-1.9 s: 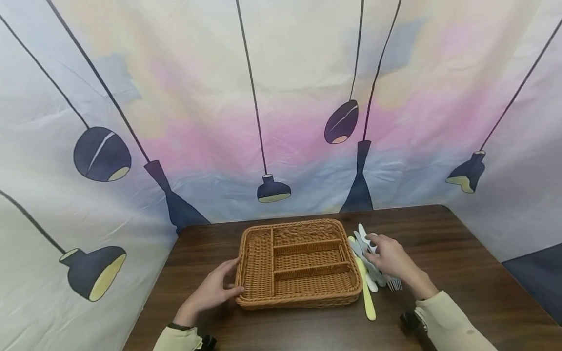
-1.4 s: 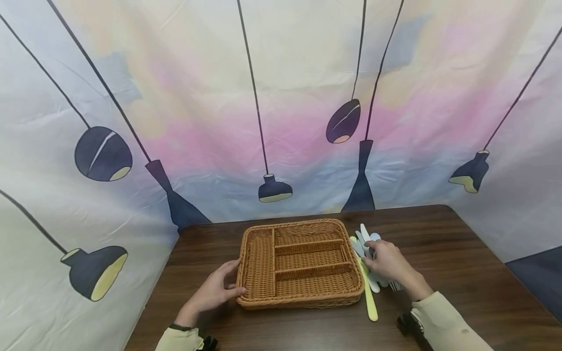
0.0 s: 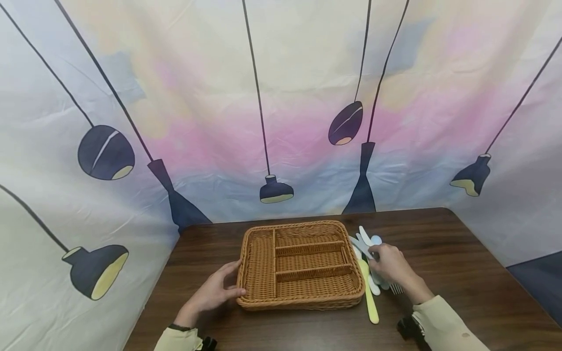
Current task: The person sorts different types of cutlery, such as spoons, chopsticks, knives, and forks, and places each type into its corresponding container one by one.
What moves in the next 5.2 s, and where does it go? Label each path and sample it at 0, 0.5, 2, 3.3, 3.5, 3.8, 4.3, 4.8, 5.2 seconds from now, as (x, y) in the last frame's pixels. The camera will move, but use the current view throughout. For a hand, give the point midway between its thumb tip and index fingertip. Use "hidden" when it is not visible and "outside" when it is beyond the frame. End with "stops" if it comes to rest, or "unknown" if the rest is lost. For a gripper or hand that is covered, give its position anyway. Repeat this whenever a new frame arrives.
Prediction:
pale gray-green plastic knife: (368, 255) (372, 250) (352, 241) (330, 251) (327, 253) (323, 264) (321, 286) stops
right hand: (364, 257) (367, 252) (346, 244) (325, 254) (322, 257) (317, 267) (320, 262) (332, 247) (341, 239)

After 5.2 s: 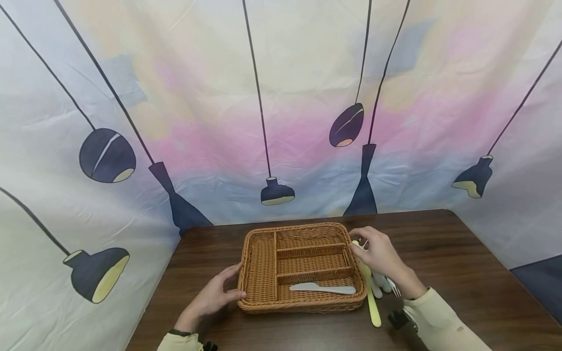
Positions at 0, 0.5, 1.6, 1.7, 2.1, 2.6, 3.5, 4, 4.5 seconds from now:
right hand: (342, 241) (351, 235) (361, 243) (362, 244) (364, 246) (366, 248) (370, 252) (367, 247) (363, 245)

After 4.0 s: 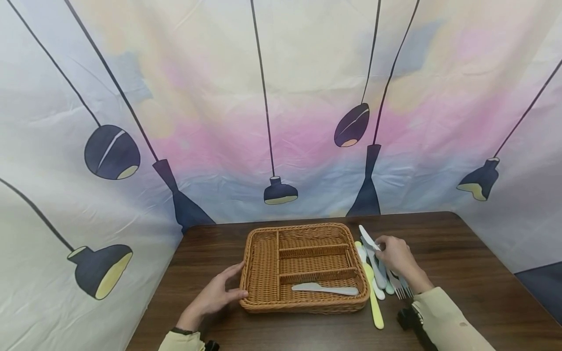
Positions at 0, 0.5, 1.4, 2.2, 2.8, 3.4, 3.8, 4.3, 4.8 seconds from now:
white plastic knife: (378, 249) (375, 246) (366, 241) (351, 246) (338, 252) (327, 263) (324, 269) (323, 278) (322, 291)
right hand: (370, 249) (366, 246) (357, 241) (340, 246) (328, 252) (318, 265) (315, 271) (313, 281) (315, 278)

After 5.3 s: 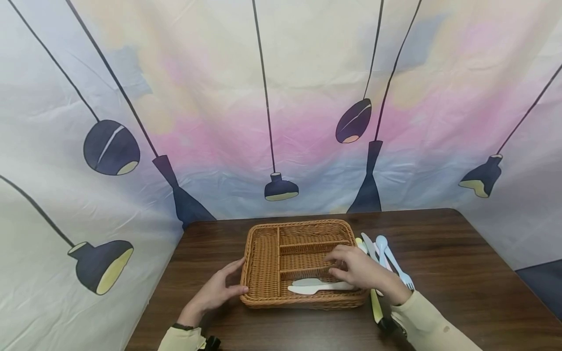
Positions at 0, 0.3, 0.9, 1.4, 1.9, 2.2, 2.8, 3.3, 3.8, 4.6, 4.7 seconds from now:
right hand: (319, 267) (324, 262) (334, 249) (347, 241) (359, 241) (363, 244) (364, 249) (363, 251) stops

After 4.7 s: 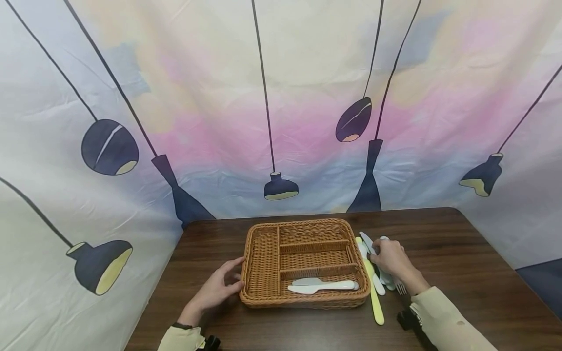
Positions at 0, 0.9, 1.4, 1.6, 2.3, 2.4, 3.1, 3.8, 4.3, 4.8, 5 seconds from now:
light blue plastic knife: (374, 253) (371, 246) (366, 243) (364, 242) (350, 244) (349, 244) (340, 249) (333, 254) (329, 258) (325, 265) (325, 268)
right hand: (367, 252) (361, 243) (354, 240) (352, 240) (340, 242) (338, 242) (328, 249) (323, 253) (318, 259) (314, 267) (314, 269)

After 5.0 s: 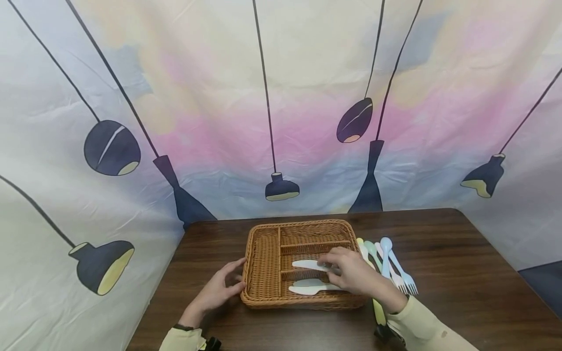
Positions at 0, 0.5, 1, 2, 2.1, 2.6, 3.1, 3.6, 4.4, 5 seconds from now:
light blue plastic knife: (327, 269) (328, 274) (323, 292) stops
right hand: (315, 270) (317, 277) (317, 274) (330, 263) (331, 262) (341, 258) (350, 251) (365, 239) (379, 238) (377, 247)

